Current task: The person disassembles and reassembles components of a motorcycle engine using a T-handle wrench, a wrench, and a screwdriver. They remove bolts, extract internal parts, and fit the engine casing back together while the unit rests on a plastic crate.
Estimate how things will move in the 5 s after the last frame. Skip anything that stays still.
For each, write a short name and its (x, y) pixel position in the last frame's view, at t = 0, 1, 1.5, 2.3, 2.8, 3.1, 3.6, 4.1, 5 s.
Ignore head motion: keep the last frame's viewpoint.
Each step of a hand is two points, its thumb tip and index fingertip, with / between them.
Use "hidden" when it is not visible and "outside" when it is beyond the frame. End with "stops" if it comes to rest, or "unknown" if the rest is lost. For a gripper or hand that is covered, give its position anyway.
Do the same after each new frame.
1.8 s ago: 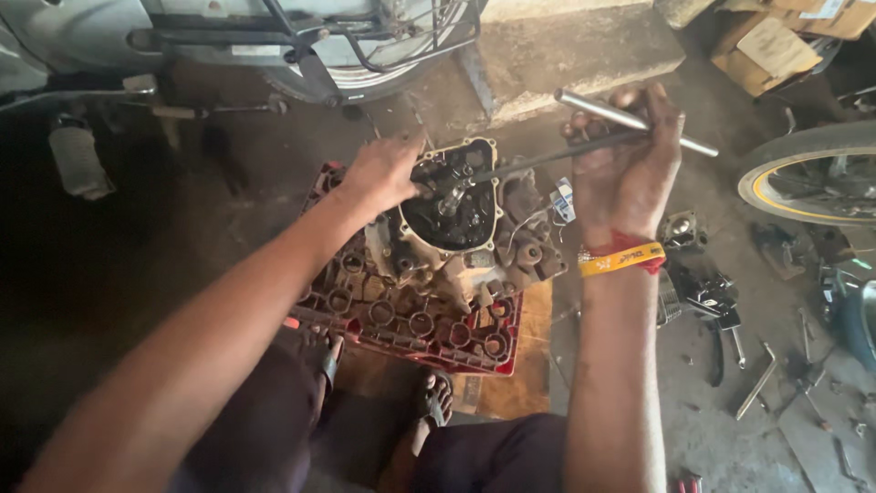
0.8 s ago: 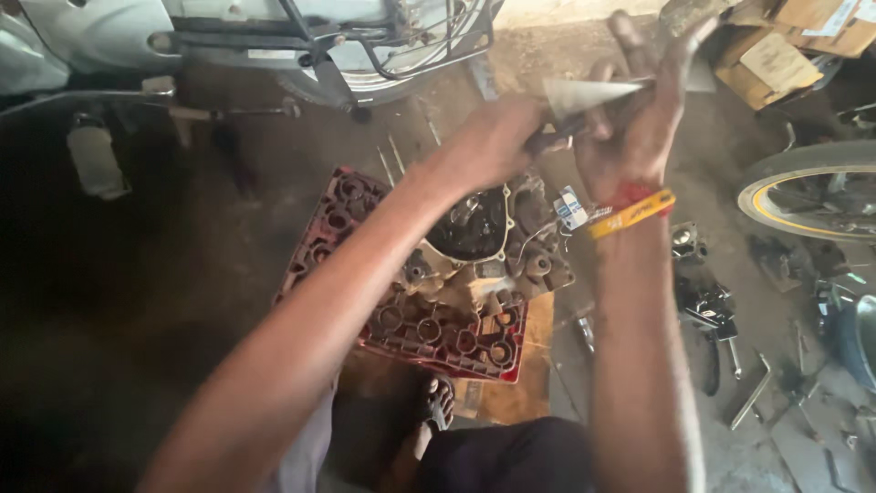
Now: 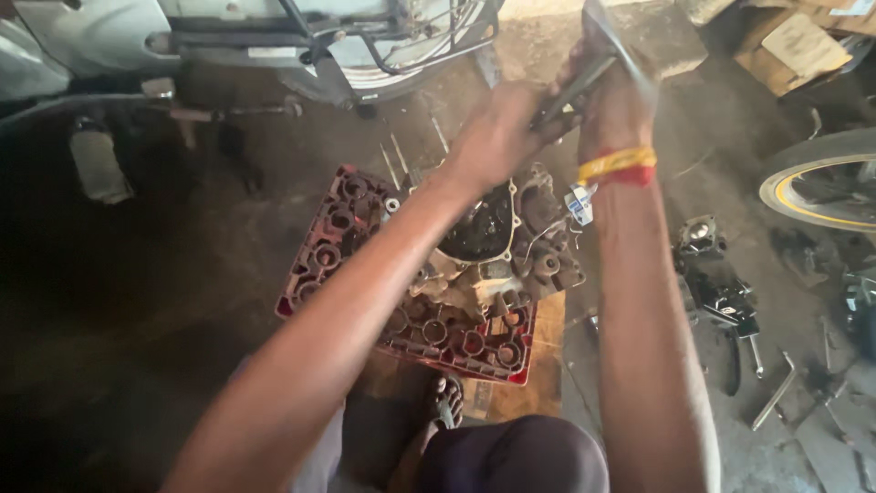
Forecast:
T-handle socket wrench: (558, 104) (561, 73) (567, 83) (592, 104) (594, 100) (592, 98) (591, 102) (536, 88) (440, 50)
left hand: (576, 118)/(575, 98) (581, 93)/(575, 72) (586, 95)/(563, 99) (603, 106)/(586, 91) (610, 98)/(596, 84) (607, 101)/(596, 86) (607, 107)/(584, 108) (590, 98)/(572, 104) outside/(487, 41)
right hand: (618, 39)/(592, 36) (666, 60)/(647, 42) outside outside/(685, 6) outside outside outside (517, 192)/(517, 171) (499, 168)/(501, 163)

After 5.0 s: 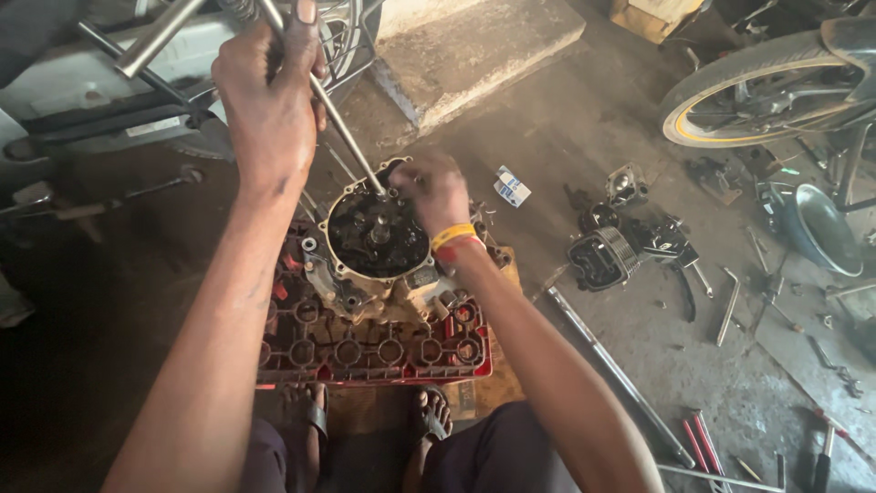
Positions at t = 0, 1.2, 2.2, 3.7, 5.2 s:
T-handle socket wrench: (309, 82) (566, 352) (493, 393) stops
left hand: (311, 7)/(323, 66) (545, 330)/(543, 321) (388, 206)/(360, 225) (339, 223)/(338, 211) (344, 218)/(341, 198)
right hand: (405, 179)/(406, 173) (557, 322)/(543, 313) (475, 348)/(483, 344) (400, 251)/(422, 218) (398, 250)/(413, 235)

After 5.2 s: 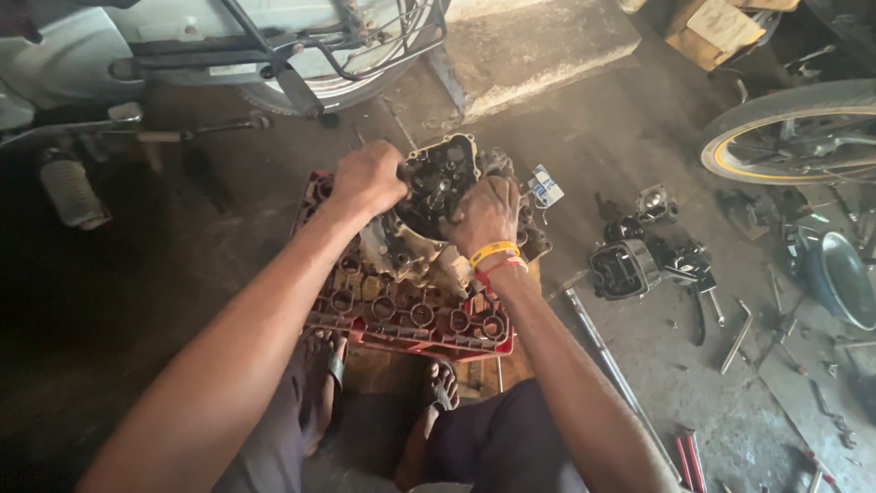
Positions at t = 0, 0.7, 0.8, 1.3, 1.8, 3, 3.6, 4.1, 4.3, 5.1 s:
T-handle socket wrench: (500, 373) (500, 373) (500, 373) (500, 373) (500, 373) (500, 373) (500, 373) (500, 373) (500, 373) (517, 384)
bunch of long steel bolts: hidden (416, 182) (413, 190) (411, 170) (410, 165) (419, 156) hidden hidden hidden hidden
left hand: (402, 189)/(401, 170) (418, 183)/(430, 177) (419, 173)/(436, 177) (405, 130)/(418, 155) (412, 142)/(413, 163) (420, 145)/(421, 170) (519, 151)/(505, 164) (589, 313)/(578, 285) (507, 274)/(497, 264) (427, 273)/(421, 267)
right hand: (448, 225)/(463, 213) (475, 198)/(480, 193) (476, 191)/(482, 187) (469, 175)/(465, 164) (463, 206)/(455, 182) (460, 205)/(442, 176) (539, 166)/(529, 162) (564, 347)/(548, 331) (527, 374)/(521, 366) (493, 383)/(500, 380)

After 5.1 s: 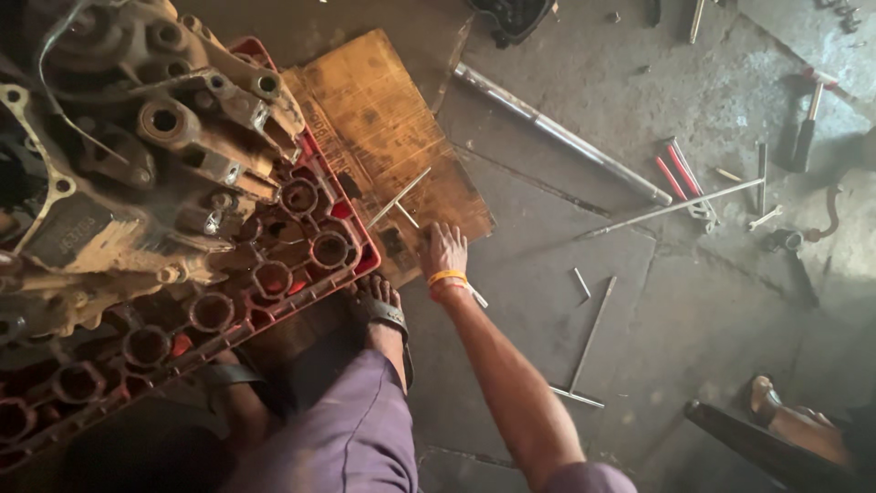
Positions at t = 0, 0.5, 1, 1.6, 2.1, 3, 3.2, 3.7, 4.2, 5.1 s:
T-handle socket wrench: (430, 240) (504, 284) (450, 316) stops
left hand: (79, 237)/(93, 218) (40, 232)/(59, 209) outside/(20, 216) outside outside outside outside outside outside outside
right hand: (422, 236)/(428, 228) (502, 278)/(503, 267) (401, 220)/(409, 193) (390, 220)/(401, 214) (386, 184)/(376, 166) (200, 136)/(143, 94) (186, 153)/(115, 85) (64, 92)/(11, 80) outside outside

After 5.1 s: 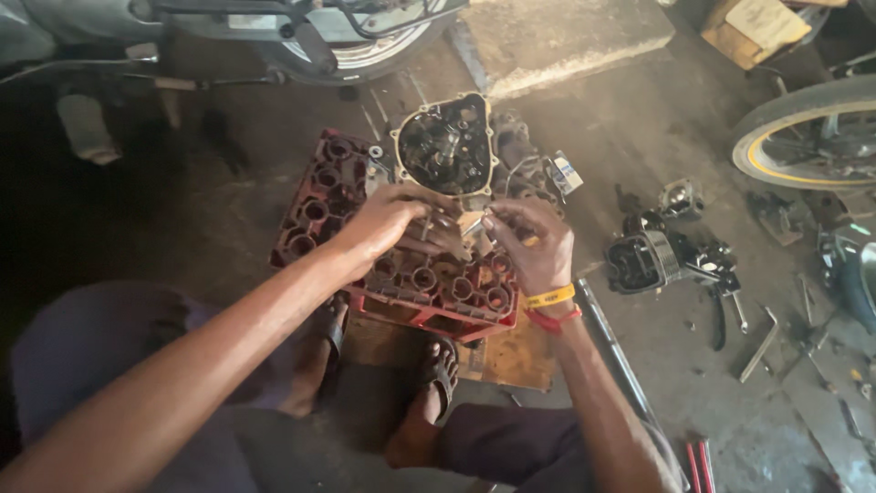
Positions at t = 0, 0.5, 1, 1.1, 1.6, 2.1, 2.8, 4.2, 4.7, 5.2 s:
bunch of long steel bolts: (435, 219) (433, 222) (380, 189) (371, 188) (368, 204) (385, 196) (380, 245) (386, 238) (425, 285) (424, 299)
left hand: (424, 211)/(451, 207) (424, 215)/(448, 201) (383, 183)/(401, 172) (374, 180)/(391, 170) (383, 219)/(391, 196) (396, 202)/(394, 189) (379, 206)/(401, 226) (382, 194)/(398, 225) (429, 251)/(439, 277) (430, 264)/(440, 290)
right hand: (486, 222)/(493, 205) (472, 220)/(469, 209) (435, 237)/(443, 221) (432, 234)/(443, 224) (444, 206)/(453, 198) (441, 208)/(446, 198) (389, 226)/(402, 212) (560, 190)/(556, 174) (543, 215)/(553, 184) (547, 206)/(553, 188)

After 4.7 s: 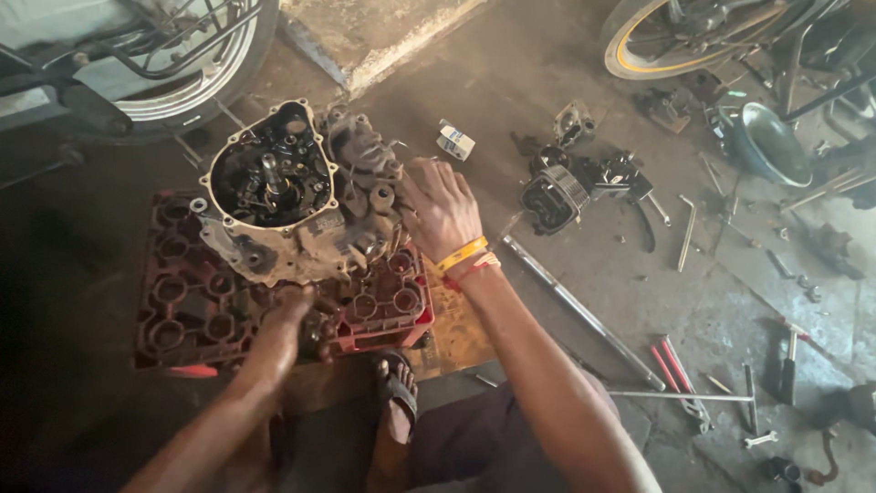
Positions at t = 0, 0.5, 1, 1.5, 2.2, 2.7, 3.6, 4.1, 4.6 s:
bunch of long steel bolts: (318, 326) (324, 340) (314, 326) (315, 330) (320, 384) (323, 387) (271, 350) (346, 359) (275, 304)
left hand: (307, 290)/(331, 310) (316, 302)/(339, 323) (291, 280)/(331, 298) (297, 267)/(329, 285) (329, 387)/(334, 349) (330, 366)/(326, 354) (258, 288)/(281, 320) (339, 323)/(349, 320) (250, 251)/(293, 272)
right hand: (406, 210)/(400, 176) (403, 201)/(400, 181) (393, 205)/(391, 192) (375, 224)/(370, 206) (435, 182)/(431, 173) (406, 161)/(409, 162) (347, 171)/(337, 165) (397, 151)/(403, 149) (317, 170)/(312, 180)

